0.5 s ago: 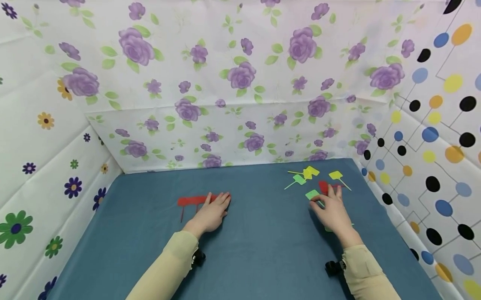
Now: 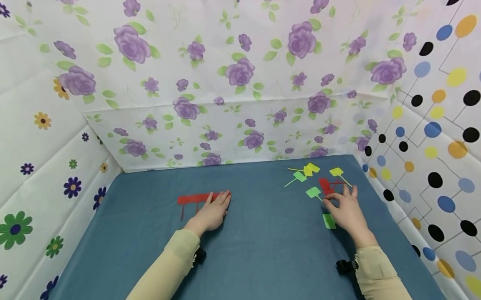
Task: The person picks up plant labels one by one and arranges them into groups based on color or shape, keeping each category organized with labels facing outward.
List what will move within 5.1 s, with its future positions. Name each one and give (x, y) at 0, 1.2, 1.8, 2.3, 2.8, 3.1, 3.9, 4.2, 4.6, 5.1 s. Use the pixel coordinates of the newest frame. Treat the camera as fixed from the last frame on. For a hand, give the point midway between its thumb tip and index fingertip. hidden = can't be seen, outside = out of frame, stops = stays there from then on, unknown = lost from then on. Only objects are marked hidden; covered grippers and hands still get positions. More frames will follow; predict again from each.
red plant label: (325, 183) (325, 183) (325, 183) (325, 183) (325, 183) (325, 183) (325, 183) (324, 182) (324, 182) (330, 174)
right hand: (320, 198) (328, 201) (330, 204) (331, 204) (332, 204) (332, 200) (320, 181) (320, 182) (321, 181) (329, 173)

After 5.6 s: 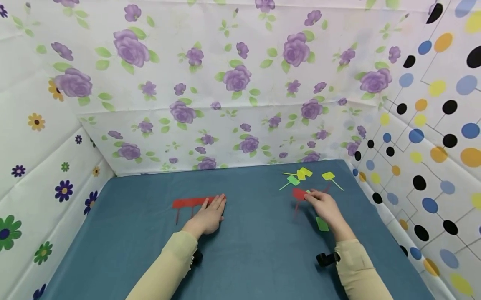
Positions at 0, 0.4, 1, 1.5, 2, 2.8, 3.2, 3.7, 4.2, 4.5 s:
red plant label: (299, 194) (279, 194) (255, 195) (242, 194) (237, 196) (233, 198) stops
right hand: (300, 194) (281, 195) (257, 195) (245, 193) (243, 196) (237, 197) stops

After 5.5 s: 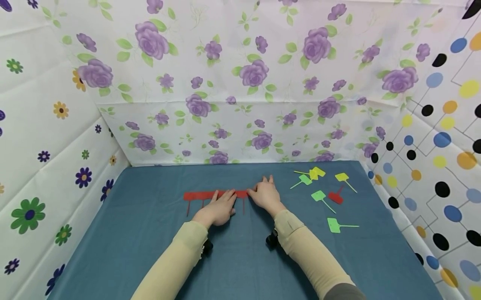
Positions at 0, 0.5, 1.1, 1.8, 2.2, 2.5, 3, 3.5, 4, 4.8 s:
left hand: (234, 200) (234, 196) (235, 192) (244, 197) (248, 200) stops
right hand: (247, 193) (248, 191) (250, 190) (258, 190) (265, 191) (268, 193) (269, 194) (275, 197) (292, 199) (331, 193)

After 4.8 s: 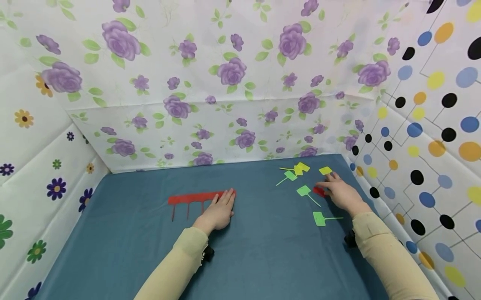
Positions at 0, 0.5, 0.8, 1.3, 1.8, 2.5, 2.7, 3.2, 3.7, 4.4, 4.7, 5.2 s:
red plant label: (319, 192) (319, 192) (319, 192) (319, 192) (319, 191) (320, 190) (320, 190) (321, 188) (322, 188) (329, 191) (329, 187) (320, 189)
right hand: (315, 188) (314, 189) (314, 189) (314, 189) (315, 190) (315, 189) (316, 189) (317, 188) (319, 187) (329, 189) (330, 186) (321, 186)

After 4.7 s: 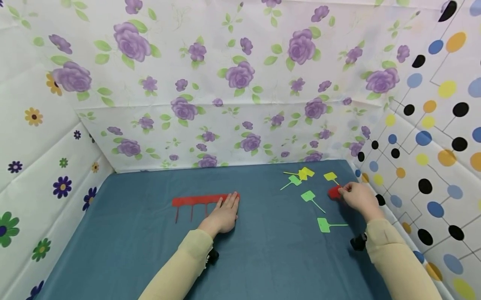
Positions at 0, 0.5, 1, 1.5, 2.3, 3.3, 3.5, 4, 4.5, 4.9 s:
red plant label: (335, 193) (326, 194) (320, 189) (310, 186) (295, 188) (276, 191) (271, 192) (259, 196) (251, 197) (250, 196)
right hand: (335, 192) (327, 191) (320, 188) (311, 188) (296, 188) (277, 192) (273, 192) (261, 196) (253, 195) (252, 195)

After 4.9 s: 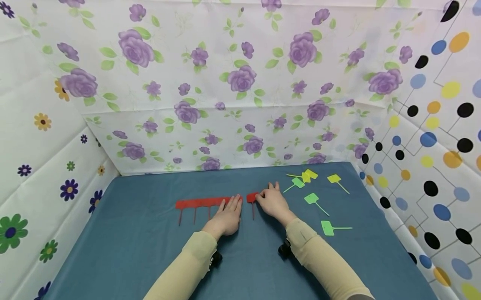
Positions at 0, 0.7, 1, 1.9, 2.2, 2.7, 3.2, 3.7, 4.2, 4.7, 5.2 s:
right hand: (255, 197) (252, 200) (253, 200) (253, 200) (254, 200) (255, 202) (258, 200) (263, 201) (266, 201) (273, 200) (294, 201)

